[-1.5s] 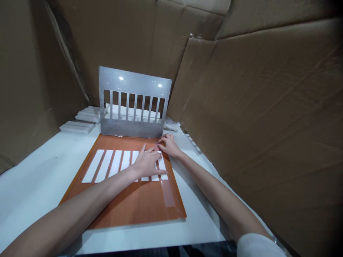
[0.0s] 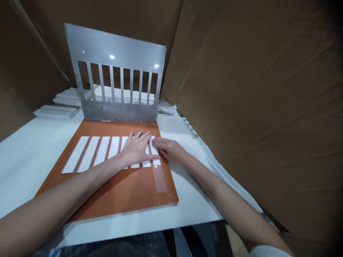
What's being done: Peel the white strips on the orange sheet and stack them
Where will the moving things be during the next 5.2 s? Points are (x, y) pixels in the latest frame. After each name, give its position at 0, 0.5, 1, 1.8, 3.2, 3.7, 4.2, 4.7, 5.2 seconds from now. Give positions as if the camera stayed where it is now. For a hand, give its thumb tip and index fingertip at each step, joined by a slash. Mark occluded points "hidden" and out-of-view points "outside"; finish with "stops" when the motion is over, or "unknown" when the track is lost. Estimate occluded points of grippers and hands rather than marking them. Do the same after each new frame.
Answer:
left hand: (158, 154)/(153, 136) (158, 154)/(154, 137) (159, 154)/(155, 137) (158, 156)/(154, 145) (155, 150)/(154, 145) (158, 157)/(155, 143) stops
right hand: (159, 147)/(150, 146) (160, 148)/(150, 146) (160, 148)/(150, 145) (163, 182)/(163, 171) (157, 149)/(157, 151) (157, 148)/(157, 150) stops

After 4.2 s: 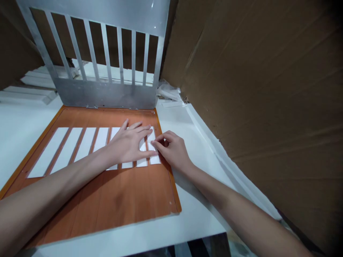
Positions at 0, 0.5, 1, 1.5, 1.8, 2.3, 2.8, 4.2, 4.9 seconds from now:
white strip: (153, 146) (153, 146) (153, 146) (153, 146) (153, 146) (153, 146) (153, 146) (147, 123) (101, 125)
left hand: (155, 150)/(154, 132) (155, 150)/(154, 132) (155, 148)/(153, 133) (153, 138)/(150, 137) (157, 143)/(151, 138) (158, 137)/(154, 123) (153, 125)/(152, 113) (103, 131)/(115, 128) (98, 126)/(111, 124)
right hand: (154, 141)/(155, 144) (154, 141)/(155, 144) (152, 141)/(157, 143) (156, 152)/(163, 161) (159, 164)/(167, 171) (160, 165)/(169, 171) (157, 162)/(168, 172) (141, 120)/(143, 106) (110, 102)/(114, 93)

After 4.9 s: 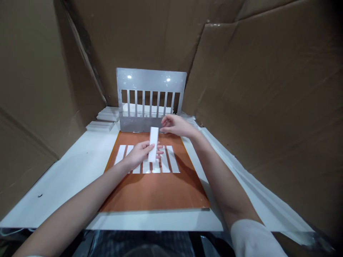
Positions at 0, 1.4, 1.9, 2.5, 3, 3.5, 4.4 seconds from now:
stack of white strips: hidden (146, 144) (147, 147) (129, 145) (122, 141) (127, 145) (120, 140)
white strip: (155, 166) (155, 166) (155, 166) (141, 151) hidden hidden hidden
white strip: (137, 166) (137, 166) (137, 166) (137, 166) (137, 166) (137, 166) (127, 148)
left hand: (156, 144)/(160, 144) (148, 143)/(149, 142) (152, 145)/(153, 140) (130, 138)/(137, 141) (127, 141)/(127, 138) (131, 143)/(133, 138) (121, 133)/(129, 135)
right hand: (160, 131)/(161, 126) (162, 156)/(162, 147) (151, 133)/(152, 129) (139, 142)/(138, 136) (146, 157)/(145, 147) (132, 136)/(133, 126) (128, 139)/(129, 134)

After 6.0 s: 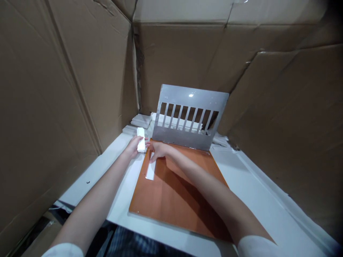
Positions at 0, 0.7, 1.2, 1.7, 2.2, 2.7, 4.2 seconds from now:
stack of white strips: (141, 139) (163, 157) (172, 160) (170, 164) (170, 164) (169, 164) (169, 147)
left hand: (143, 138)/(145, 136) (167, 163)/(169, 153) (168, 157)/(170, 148) (159, 144)/(166, 146) (159, 143)/(166, 147) (159, 143)/(167, 146) (159, 140)/(159, 143)
right hand: (151, 164)/(149, 155) (169, 152)/(166, 140) (178, 162)/(175, 157) (176, 166)/(174, 161) (174, 167)/(172, 163) (173, 168)/(170, 163) (181, 149)/(181, 150)

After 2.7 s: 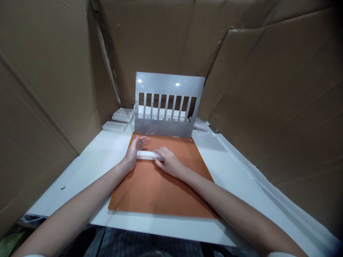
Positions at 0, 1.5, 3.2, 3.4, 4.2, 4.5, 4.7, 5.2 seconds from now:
orange board with hinged slotted metal lid: (162, 172) (162, 172) (162, 172) (162, 172) (165, 160) (173, 161) (173, 165) (169, 173)
stack of white strips: (150, 155) (147, 138) hidden (111, 131) stops
left hand: (138, 135)/(147, 138) (138, 132)/(138, 136) (155, 164)/(145, 172) (156, 164)/(146, 171) (155, 160)/(155, 166) (153, 129)/(165, 124) (164, 170)/(170, 151) (161, 230)/(175, 241)
right hand: (155, 158)/(152, 154) (161, 138)/(161, 139) unknown

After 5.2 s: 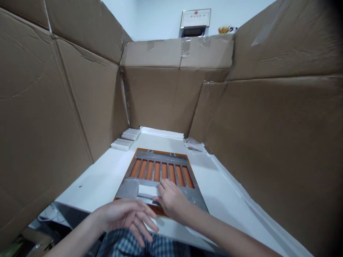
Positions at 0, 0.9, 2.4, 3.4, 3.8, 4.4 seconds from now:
orange board with hinged slotted metal lid: (161, 178) (197, 205) (213, 183) (213, 183) (213, 183) hidden
orange board with hinged slotted metal lid: hidden hidden (160, 153) (157, 178) stops
left hand: (148, 207)/(157, 220) (148, 150)/(147, 153) (132, 148)/(133, 149) (131, 149)/(133, 149) (129, 148)/(130, 148) (129, 149)/(128, 148)
right hand: (155, 196)/(160, 195) (169, 223)/(177, 222) (157, 165)/(158, 164) (152, 199)/(151, 197) (153, 193)/(152, 194) (161, 112)/(168, 118)

